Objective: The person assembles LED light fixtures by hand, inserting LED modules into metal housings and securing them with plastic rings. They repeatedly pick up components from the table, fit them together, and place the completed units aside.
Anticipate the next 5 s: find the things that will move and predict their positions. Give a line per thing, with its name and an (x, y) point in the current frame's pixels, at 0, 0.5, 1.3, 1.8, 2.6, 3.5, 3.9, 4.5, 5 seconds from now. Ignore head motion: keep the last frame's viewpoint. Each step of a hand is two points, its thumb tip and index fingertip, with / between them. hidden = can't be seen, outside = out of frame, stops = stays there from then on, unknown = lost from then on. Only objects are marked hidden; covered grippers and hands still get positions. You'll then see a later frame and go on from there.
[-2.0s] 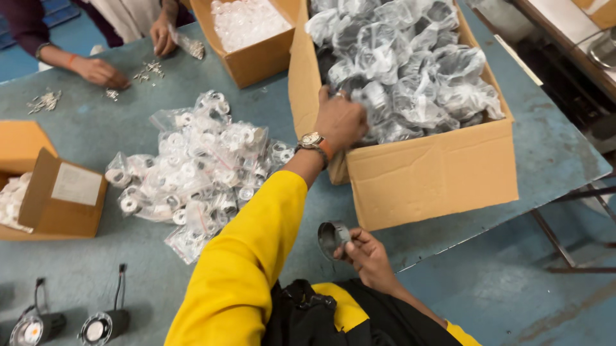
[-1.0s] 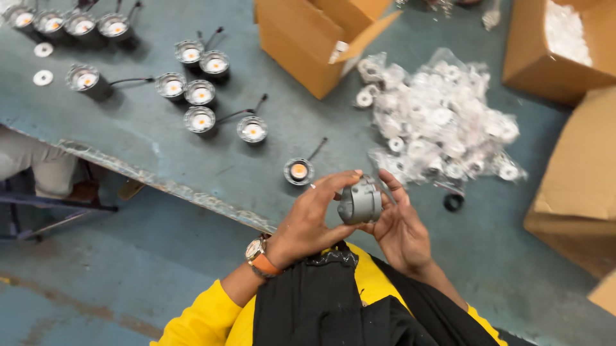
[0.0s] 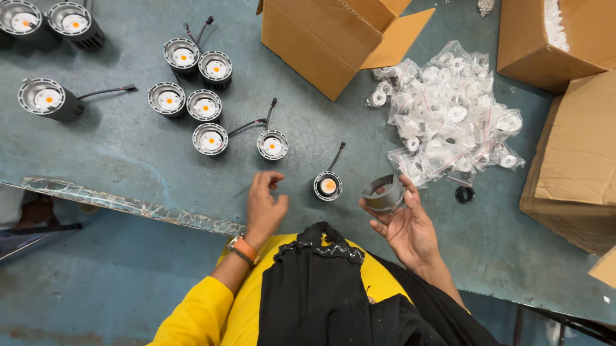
grey metal housing ring: (384, 195) (376, 199) (422, 217) (532, 240) (519, 276) (530, 254) (534, 257) (550, 259) (553, 252)
LED module with white centre: (272, 146) (286, 151) (345, 200) (451, 239) (494, 293) (489, 280) (487, 283) (454, 264) (376, 228)
left hand: (282, 196)/(281, 178) (300, 166)/(277, 136) (366, 220)/(345, 174) (459, 262)/(443, 209) (510, 308)/(479, 259) (493, 288)/(470, 250) (493, 290)/(469, 254) (466, 274)/(437, 240) (388, 234)/(366, 206)
right hand: (412, 195)/(401, 178) (400, 196)/(390, 181) (423, 247)/(466, 215) (522, 270)/(548, 212) (540, 297)/(508, 244) (551, 259)/(538, 224) (535, 287)/(536, 231) (595, 242)/(529, 256) (540, 268)/(567, 231)

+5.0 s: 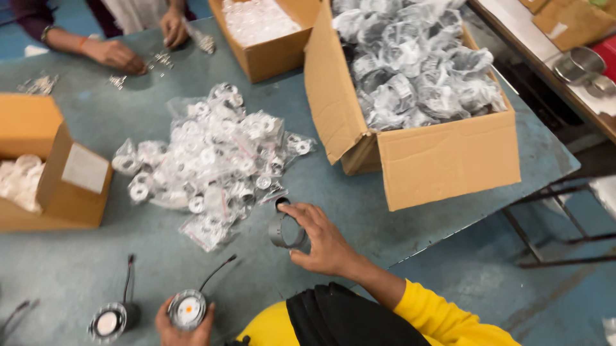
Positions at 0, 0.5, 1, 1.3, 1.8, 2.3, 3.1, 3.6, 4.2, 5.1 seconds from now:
grey metal housing ring: (288, 231) (283, 247) (239, 294) (239, 296) (224, 310) (227, 315) (225, 313) (221, 309) (227, 311) (222, 287)
LED module with white centre: (188, 310) hidden hidden hidden (167, 311) stops
small crumpled plastic bag: hidden hidden hidden hidden hidden (437, 139) (437, 139) (437, 139) (437, 139) (402, 169)
bunch of clear plastic wrapping bags: hidden hidden hidden (417, 67) (411, 58) (449, 63) (434, 51) (424, 45) (385, 14) hidden
left hand: (209, 302)/(170, 296) (226, 258)/(197, 242) (252, 266)/(247, 253) (244, 265)/(247, 261) (212, 289)/(226, 286) (211, 299)/(226, 294) (206, 299)/(224, 293) (203, 298)/(222, 291) (208, 296)/(226, 289) (191, 276)/(224, 271)
right hand: (293, 252)/(280, 206) (286, 251)/(280, 245) (360, 160)/(356, 137) (380, 84)/(364, 50) (423, 61)/(416, 47) (448, 38)/(453, 29) (452, 45)/(458, 22) (419, 43)/(416, 20) (404, 80)/(389, 41) unknown

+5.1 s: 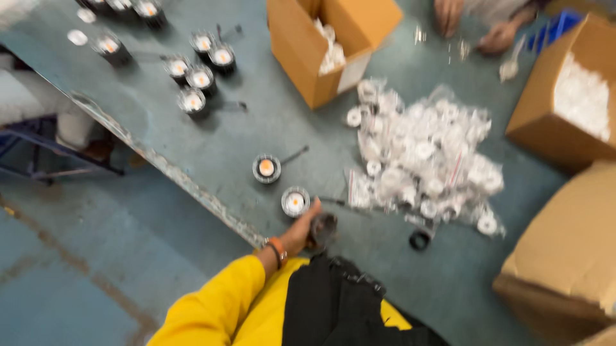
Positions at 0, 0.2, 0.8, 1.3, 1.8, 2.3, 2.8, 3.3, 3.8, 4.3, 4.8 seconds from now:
grey metal housing ring: (322, 230) (331, 210) (356, 214) (362, 219) (361, 221) (364, 246) (363, 237) (364, 233) (377, 251) (412, 259) (398, 258)
LED module with white centre: (295, 202) (295, 202) (295, 202) (295, 202) (295, 202) (295, 202) (306, 200) (315, 203) stops
LED module with black inner ring: (267, 168) (267, 168) (267, 168) (267, 168) (267, 168) (267, 168) (267, 168) (267, 168) (280, 148) (322, 154) (327, 172)
small crumpled plastic bag: outside (537, 345) (469, 274) (461, 268) outside hidden hidden hidden hidden hidden hidden
left hand: (318, 200)/(333, 223) (316, 191)/(345, 201) (337, 196)/(363, 196) (352, 247)/(368, 195) (352, 248)/(362, 197) (306, 239)/(305, 206) (310, 214)/(307, 186) (282, 189)/(258, 159) (292, 182)/(298, 141) (322, 179)/(336, 143) (323, 196)/(335, 161)

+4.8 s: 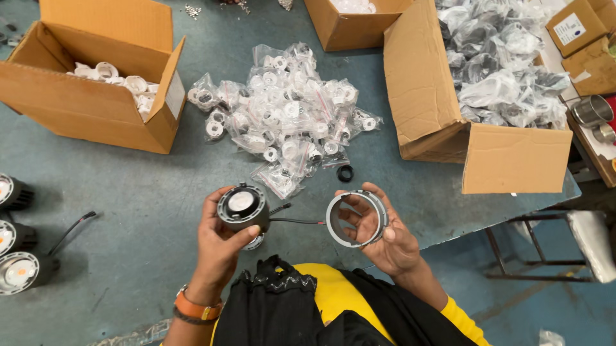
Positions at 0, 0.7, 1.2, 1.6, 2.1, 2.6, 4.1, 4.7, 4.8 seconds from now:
grey metal housing ring: (356, 219) (343, 197) (346, 176) (344, 176) (333, 191) (328, 191) (285, 193) (310, 232) (318, 248)
LED module with black inner ring: (244, 209) (286, 220) (295, 211) (308, 205) (306, 209) (306, 210) (296, 228) (300, 251) (308, 261)
left hand: (258, 228)/(236, 190) (305, 244)/(280, 195) (300, 225)/(304, 185) (329, 234)/(312, 177) (332, 230)/(312, 179) (332, 225)/(306, 178) (293, 236)/(269, 174) (308, 288)/(281, 206) (313, 298)/(287, 227)
right hand: (386, 233)/(364, 186) (360, 225)/(355, 164) (367, 181)/(352, 139) (368, 204)/(343, 161) (351, 215)/(325, 177) (343, 210)/(320, 174) (328, 235)/(306, 180) (330, 250)/(339, 240) (329, 261)/(345, 248)

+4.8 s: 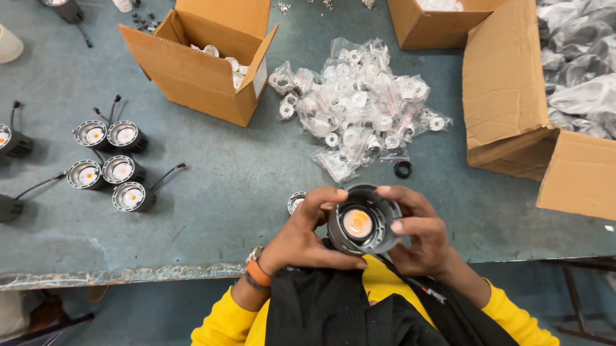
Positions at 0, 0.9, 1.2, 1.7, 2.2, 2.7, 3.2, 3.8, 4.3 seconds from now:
grey metal housing ring: (367, 219) (364, 221) (353, 216) (291, 172) (303, 151) (349, 169) (366, 180) (372, 184) (392, 230)
LED module with black inner ring: (355, 226) (343, 215) (335, 204) (279, 208) (311, 184) (348, 195) (367, 212) (368, 214) (384, 223)
left hand: (354, 267)/(341, 194) (342, 236)/(338, 220) (328, 220)/(328, 174) (244, 193)/(314, 162) (301, 180)/(304, 152) (366, 199)/(328, 150) (367, 239)/(350, 154) (357, 240)/(354, 174) (349, 222)/(370, 236)
right hand: (375, 235)/(393, 220) (456, 190)/(479, 169) (452, 189)/(470, 169) (427, 202)/(433, 184) (420, 202)/(424, 179) (350, 229)/(381, 153) (375, 237)/(389, 161) (376, 242)/(406, 171) (434, 254)/(426, 199)

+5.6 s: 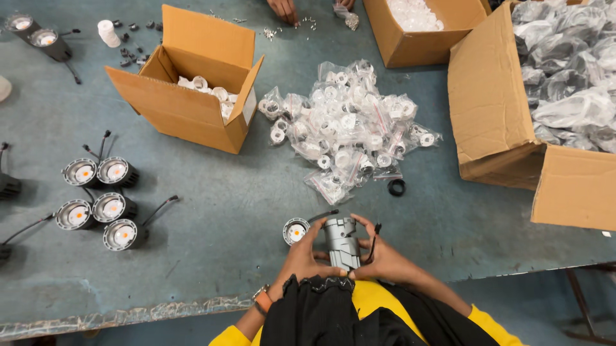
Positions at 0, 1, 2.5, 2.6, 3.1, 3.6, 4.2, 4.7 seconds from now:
grey metal housing ring: (340, 229) (339, 235) (344, 231) (345, 230) (345, 225) (347, 246) (221, 247) (247, 247)
LED module with black inner ring: (345, 256) (339, 250) (343, 244) (344, 241) (346, 236) (344, 255) (223, 257) (242, 252)
left hand: (342, 273)/(325, 215) (317, 232)/(331, 212) (322, 225)/(337, 210) (323, 223)/(338, 208) (323, 219)/(337, 206) (342, 293)/(330, 241) (249, 254)/(202, 233) (267, 257)/(226, 232)
right hand: (354, 276)/(353, 214) (343, 274)/(353, 246) (371, 253)/(363, 231) (371, 247)/(366, 226) (370, 237)/(366, 223) (377, 245)/(373, 232) (369, 263)/(384, 218) (309, 269)/(298, 241)

